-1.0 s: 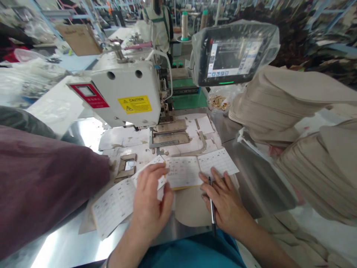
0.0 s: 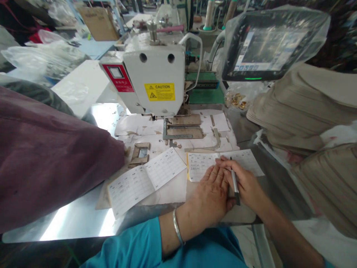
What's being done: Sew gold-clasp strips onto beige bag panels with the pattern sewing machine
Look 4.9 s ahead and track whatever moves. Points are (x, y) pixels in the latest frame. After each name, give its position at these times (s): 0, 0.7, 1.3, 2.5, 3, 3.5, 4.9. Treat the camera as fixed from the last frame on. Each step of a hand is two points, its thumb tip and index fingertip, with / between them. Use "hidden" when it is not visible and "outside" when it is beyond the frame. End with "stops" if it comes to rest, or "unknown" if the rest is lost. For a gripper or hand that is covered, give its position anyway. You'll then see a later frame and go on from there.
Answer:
black and silver pen: (235, 182) (252, 182) (234, 168) (229, 166) stops
left hand: (237, 200)/(228, 172) (238, 206)/(228, 178) (228, 200)/(223, 183) unknown
right hand: (228, 173)/(222, 167) (230, 168)/(232, 168) (214, 165)/(215, 167) (213, 162)/(214, 166) (215, 166)/(217, 165) (216, 164)/(216, 167) (213, 164)/(214, 168)

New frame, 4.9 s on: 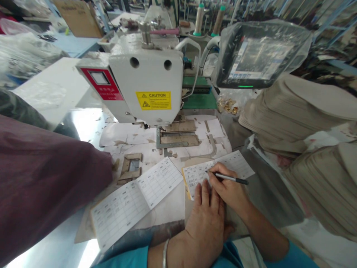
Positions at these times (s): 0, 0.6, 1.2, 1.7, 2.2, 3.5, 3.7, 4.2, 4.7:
black and silver pen: (229, 177) (232, 178) (229, 177) (248, 170) (248, 171) (245, 176) (238, 179) (241, 188) (239, 202)
left hand: (236, 223)/(222, 191) (236, 224)/(223, 192) (237, 223)/(222, 191) (236, 225)/(222, 191) (236, 223)/(222, 191) (236, 224)/(222, 191) (237, 224)/(222, 191) (236, 226)/(222, 191) (228, 230)/(216, 194)
right hand: (211, 174)/(213, 178) (212, 174)/(214, 179) (211, 174)/(213, 179) (225, 163)/(228, 167) (225, 164)/(226, 164) (224, 164)/(221, 163) (223, 164)/(217, 162) (226, 178)/(219, 171) (226, 188)/(219, 183)

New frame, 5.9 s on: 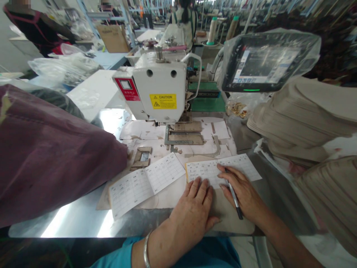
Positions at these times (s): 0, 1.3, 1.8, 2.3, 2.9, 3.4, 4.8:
left hand: (221, 220)/(212, 189) (223, 214)/(210, 185) (219, 194)/(207, 173) (218, 199)/(203, 176) (217, 194)/(207, 173) (217, 195)/(207, 173) (172, 208)/(169, 208)

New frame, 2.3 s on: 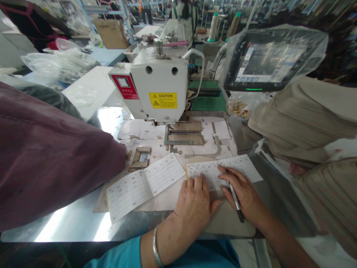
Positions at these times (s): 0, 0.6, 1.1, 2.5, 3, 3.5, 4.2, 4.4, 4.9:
left hand: (219, 201)/(203, 177) (218, 196)/(207, 174) (218, 197)/(207, 175) (172, 210)/(169, 211) (190, 211)/(187, 211) (189, 208)/(186, 207) (179, 211)/(177, 212) (178, 208)/(176, 209) (166, 217)/(164, 216)

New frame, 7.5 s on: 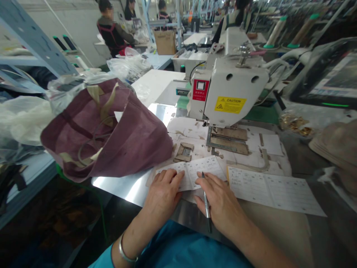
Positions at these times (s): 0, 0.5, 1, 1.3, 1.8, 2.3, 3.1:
small white record booklet: (189, 176) (189, 173) (165, 153) (52, 92) (111, 132) (106, 130) (106, 130)
black and silver pen: (207, 204) (192, 200) (155, 174) (93, 131) hidden hidden hidden
purple cloth tote bag: (109, 132) (109, 132) (109, 132) (109, 132) (122, 141) (103, 133) (103, 133)
left hand: (175, 189)/(183, 174) (180, 192)/(184, 186) (123, 186)/(147, 176) (25, 101)/(34, 91) (100, 131)/(89, 137) unknown
right hand: (200, 195)/(195, 185) (197, 187)/(188, 178) unknown

